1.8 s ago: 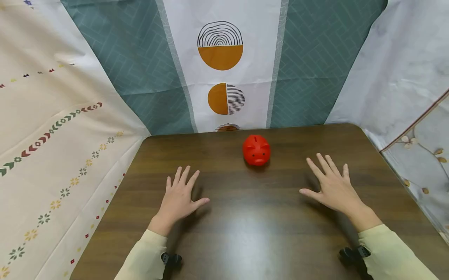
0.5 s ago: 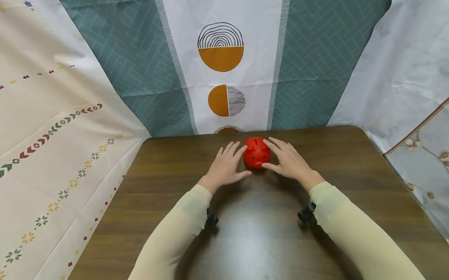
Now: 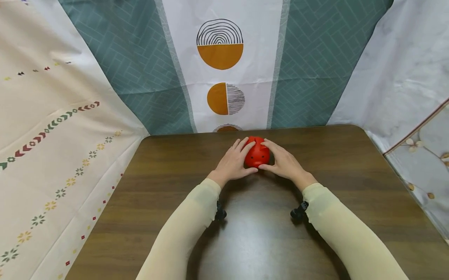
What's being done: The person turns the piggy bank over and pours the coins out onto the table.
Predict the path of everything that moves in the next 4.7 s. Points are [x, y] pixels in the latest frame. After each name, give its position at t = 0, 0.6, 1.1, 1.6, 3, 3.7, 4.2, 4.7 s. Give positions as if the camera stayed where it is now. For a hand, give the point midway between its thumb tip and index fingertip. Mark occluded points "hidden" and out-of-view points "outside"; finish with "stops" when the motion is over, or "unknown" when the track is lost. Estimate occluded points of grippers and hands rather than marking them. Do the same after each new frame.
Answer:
red piggy bank: [256, 152] [255, 152] [251, 158] [248, 163] [246, 170] stops
left hand: [254, 157] [252, 158] [248, 163] [245, 169] [241, 175] [238, 173] [240, 174] [239, 169]
right hand: [259, 156] [257, 157] [254, 162] [251, 168] [247, 174] [247, 170] [250, 167] [250, 172]

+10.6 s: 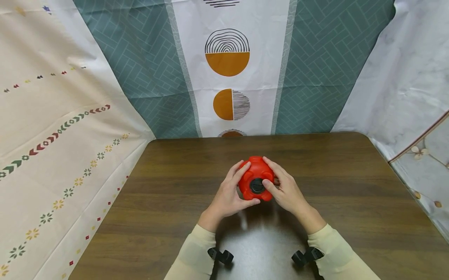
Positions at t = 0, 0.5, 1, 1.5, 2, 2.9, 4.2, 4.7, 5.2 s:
red piggy bank: [256, 178] [254, 175] [257, 170] [261, 166] [261, 165] [261, 165] [259, 167] stops
round black piggy bank plug: [257, 186] [255, 180] [258, 174] [262, 169] [262, 168] [263, 169] [262, 172] stops
left hand: [253, 182] [250, 177] [252, 171] [254, 166] [254, 166] [255, 166] [255, 170] stops
right hand: [260, 171] [260, 173] [263, 171] [270, 165] [271, 164] [264, 170] [262, 174] stops

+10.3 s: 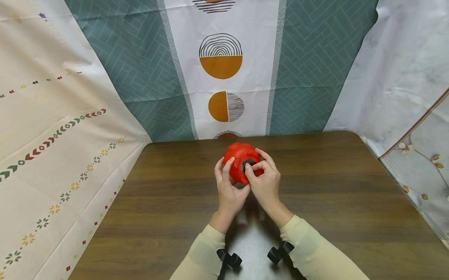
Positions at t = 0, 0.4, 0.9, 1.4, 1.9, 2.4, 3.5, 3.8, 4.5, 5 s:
round black piggy bank plug: [248, 166] [247, 166] [247, 166] [247, 166] [249, 168] [249, 168] [250, 169] [255, 169] [289, 171] [299, 172]
right hand: [248, 168] [247, 167] [247, 167] [247, 167] [248, 170] [248, 170] [248, 169] [253, 170] [288, 173] [298, 174]

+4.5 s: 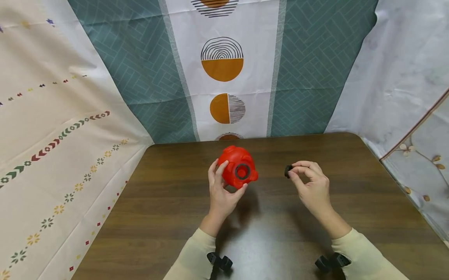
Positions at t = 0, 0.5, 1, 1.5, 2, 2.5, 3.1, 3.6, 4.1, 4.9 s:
red piggy bank: [237, 166] [239, 167] [240, 167] [241, 168] [243, 168] [242, 169] [243, 169] [247, 168] [256, 164] [255, 166]
round black piggy bank plug: [289, 171] [300, 172] [305, 172] [318, 176] [327, 178] stops
left hand: [235, 173] [237, 174] [238, 174] [238, 174] [240, 175] [240, 176] [240, 175] [244, 173] [252, 168] [248, 165]
right hand: [289, 173] [299, 175] [305, 172] [317, 174] [325, 176] [324, 175] [328, 170] [294, 164] [267, 158] [262, 162]

